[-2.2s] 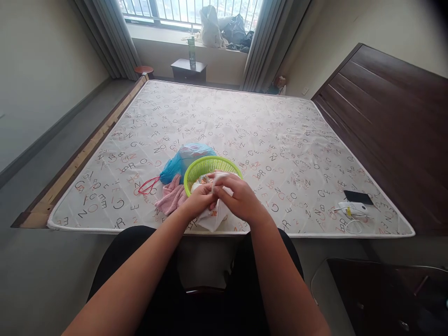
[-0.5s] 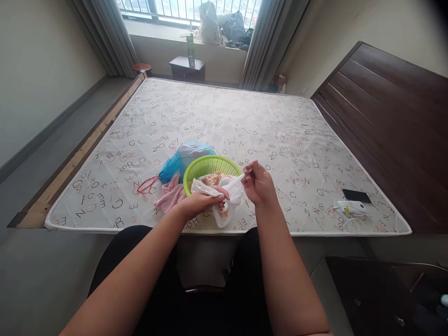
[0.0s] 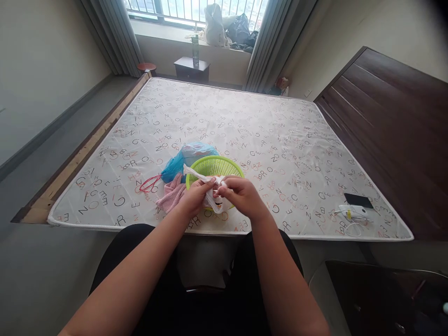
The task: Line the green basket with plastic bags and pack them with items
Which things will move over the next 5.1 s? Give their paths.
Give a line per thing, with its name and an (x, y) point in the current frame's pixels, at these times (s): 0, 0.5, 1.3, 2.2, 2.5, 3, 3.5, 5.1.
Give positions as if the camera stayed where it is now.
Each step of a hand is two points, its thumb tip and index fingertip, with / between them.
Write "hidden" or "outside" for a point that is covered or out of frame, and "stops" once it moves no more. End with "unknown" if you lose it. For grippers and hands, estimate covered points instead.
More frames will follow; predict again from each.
white plastic bag with orange contents: (214, 193) (214, 192) (213, 190) (215, 191) (216, 198) (214, 197) (218, 195) (212, 184)
left hand: (217, 179)/(218, 184) (211, 173)/(209, 182) (211, 176)/(210, 178) (218, 179)/(209, 177) (224, 196)/(218, 191) (215, 187)/(218, 187) (221, 190)/(225, 184) (201, 169)/(200, 177)
right hand: (218, 188)/(219, 197) (222, 180)/(220, 190) (210, 193)/(207, 196) (225, 186)/(213, 185) (227, 185)/(218, 184) (218, 182)/(214, 183) (222, 180)/(223, 182) (215, 196)/(219, 170)

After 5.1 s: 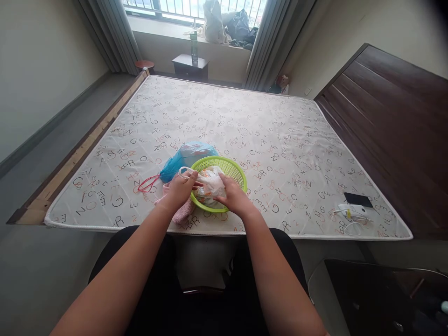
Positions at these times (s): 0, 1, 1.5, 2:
white plastic bag with orange contents: (211, 185) (213, 169) (137, 145) (139, 169)
left hand: (199, 170)/(199, 178) (200, 174)/(193, 163) (132, 155)/(130, 147) (136, 171)/(137, 167)
right hand: (215, 197)/(219, 171) (234, 172)/(236, 161) (242, 170)/(240, 166) (236, 176)/(233, 174)

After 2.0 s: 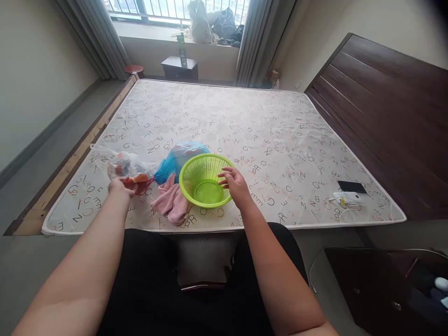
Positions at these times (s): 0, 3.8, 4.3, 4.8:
green plastic basket: (208, 181) (180, 196) (176, 201) (179, 196)
pink cloth: (171, 201) hidden hidden (196, 190)
right hand: (225, 172)/(222, 170) (205, 192)/(208, 174) (174, 220)/(168, 205) (200, 193)/(200, 179)

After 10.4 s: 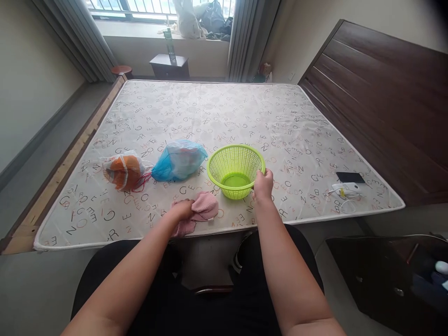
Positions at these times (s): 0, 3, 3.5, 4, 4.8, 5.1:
blue drawstring plastic bag: (179, 161) (179, 161) (176, 161) (186, 161) (185, 177) (189, 175)
left hand: (197, 212)/(196, 204) (171, 180)/(170, 180) (164, 188)/(161, 183) (170, 181)/(166, 181) (195, 208)/(191, 204) (197, 204)/(194, 201)
right hand: (259, 171)/(261, 167) (255, 177)/(256, 174) (253, 177)/(255, 174) (261, 175)/(281, 169) (194, 207)/(194, 200) (196, 198)/(197, 194)

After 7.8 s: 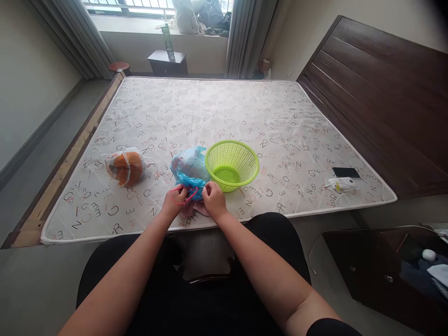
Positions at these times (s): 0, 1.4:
left hand: (189, 188)/(189, 193) (165, 181)/(158, 176)
right hand: (204, 188)/(204, 190) (204, 181)/(209, 180)

